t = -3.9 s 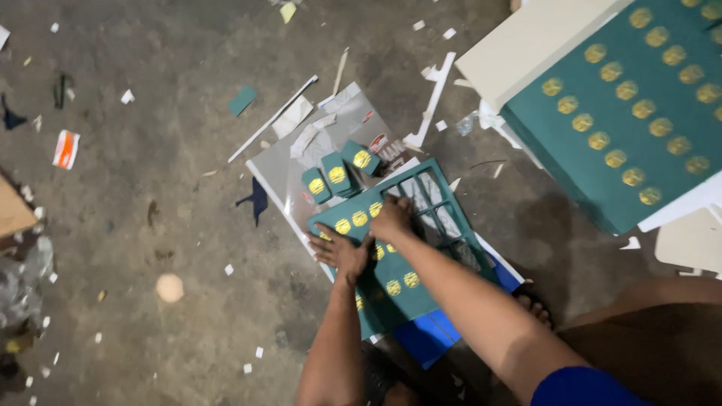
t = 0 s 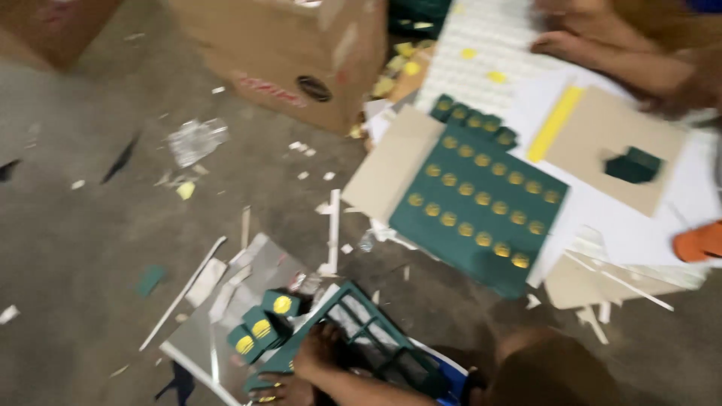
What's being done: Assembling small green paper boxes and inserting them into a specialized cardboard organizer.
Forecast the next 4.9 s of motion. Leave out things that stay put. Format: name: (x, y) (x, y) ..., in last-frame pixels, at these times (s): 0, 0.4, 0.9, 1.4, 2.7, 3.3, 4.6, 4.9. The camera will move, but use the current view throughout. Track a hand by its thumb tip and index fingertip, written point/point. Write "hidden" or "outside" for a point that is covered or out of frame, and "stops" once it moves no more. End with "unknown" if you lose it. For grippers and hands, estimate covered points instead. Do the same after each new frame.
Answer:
left hand: (283, 363)/(261, 370) (293, 366)/(255, 379) (296, 365)/(245, 389) (287, 365)/(244, 389) (288, 364)/(244, 390) (284, 370)/(249, 396) stops
right hand: (300, 371)/(319, 341) (295, 352)/(304, 334) (293, 356)/(304, 329) (289, 365)/(306, 332) (293, 334)/(299, 326) (292, 340)/(301, 337) (294, 344)/(304, 347) (296, 343)/(302, 350)

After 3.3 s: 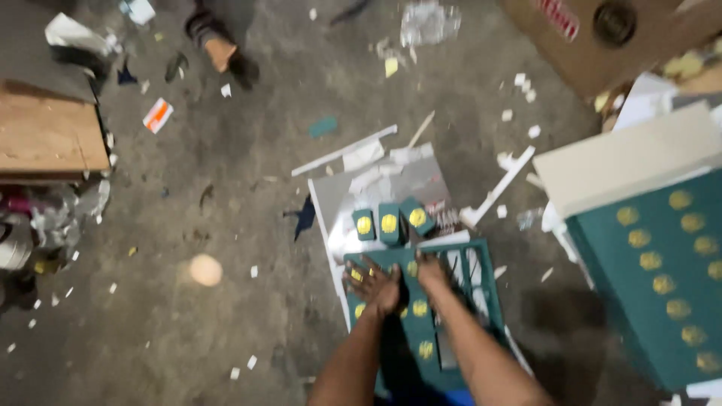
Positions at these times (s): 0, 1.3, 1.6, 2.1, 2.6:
left hand: (400, 267)/(363, 260) (399, 268)/(364, 261) (400, 270)/(365, 262) (376, 252)/(355, 263) (362, 238)/(341, 252)

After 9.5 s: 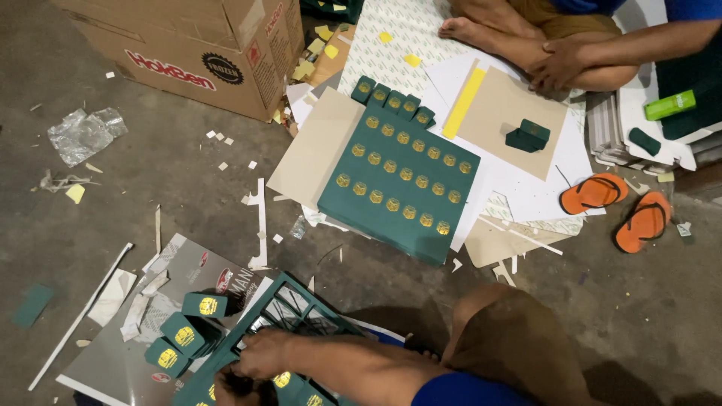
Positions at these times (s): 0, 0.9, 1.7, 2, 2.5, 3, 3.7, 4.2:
small stack of green cards with gold emblem and QR code: (240, 380) (243, 376) (242, 376) (246, 373) (253, 369) (259, 365) (248, 346) (231, 320)
left hand: (262, 395)/(238, 382) (263, 375)/(241, 363) (256, 376)/(239, 363) (248, 374)/(237, 370) (261, 384)/(229, 389) (265, 378)/(230, 391) (266, 345)/(257, 349) (222, 316)/(251, 296)
right hand: (254, 379)/(241, 377) (265, 371)/(258, 367) (268, 377)/(254, 373) (262, 379)/(262, 365) (270, 374)/(275, 366) (262, 363)/(258, 349) (258, 370)/(262, 334) (271, 325)/(262, 307)

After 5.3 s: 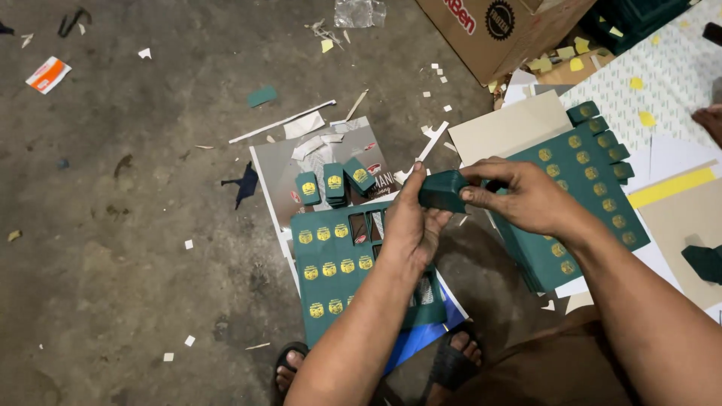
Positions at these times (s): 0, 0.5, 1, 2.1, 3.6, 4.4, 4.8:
small stack of green cards with gold emblem and QR code: (443, 192) (444, 206) (438, 223) (441, 179) (422, 191) (451, 196) (448, 203)
left hand: (416, 167)/(433, 177) (425, 169)/(468, 192) (433, 179)/(483, 199) (385, 152)/(403, 138) (398, 167)/(408, 166) (415, 174)/(443, 204) (415, 183)/(439, 207)
right hand: (465, 198)/(457, 179) (470, 198)/(466, 194) (478, 204)/(466, 208) (463, 184)/(459, 172) (437, 208)/(439, 174) (484, 189)/(477, 182) (494, 198)/(482, 190)

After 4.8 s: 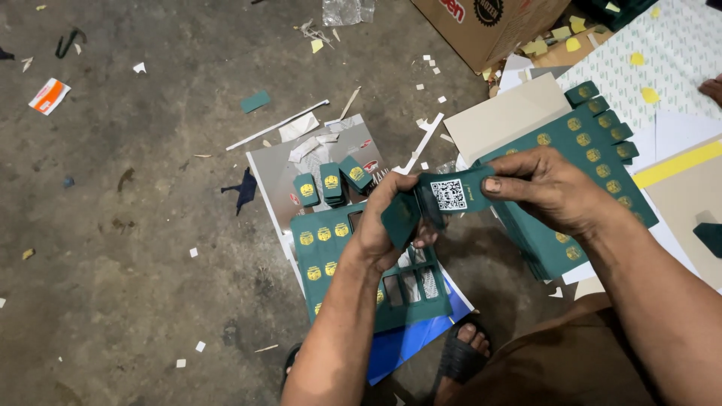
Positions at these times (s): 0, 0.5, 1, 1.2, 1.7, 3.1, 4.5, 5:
small stack of green cards with gold emblem and QR code: (443, 196) (440, 201) (437, 209) (438, 211) (448, 193) (435, 209) (426, 194) (436, 161)
left hand: (408, 177)/(434, 200) (407, 180)/(438, 190) (419, 179)/(443, 195) (421, 180)/(444, 196) (420, 165)/(437, 183) (412, 180)/(444, 187) (419, 165)/(414, 175) (436, 172)/(433, 183)
right hand: (491, 189)/(478, 180) (490, 194)/(479, 186) (489, 201)/(474, 190) (490, 206)/(478, 198) (478, 200)/(465, 180) (496, 196)/(474, 196) (430, 203)/(435, 189) (443, 192)/(453, 159)

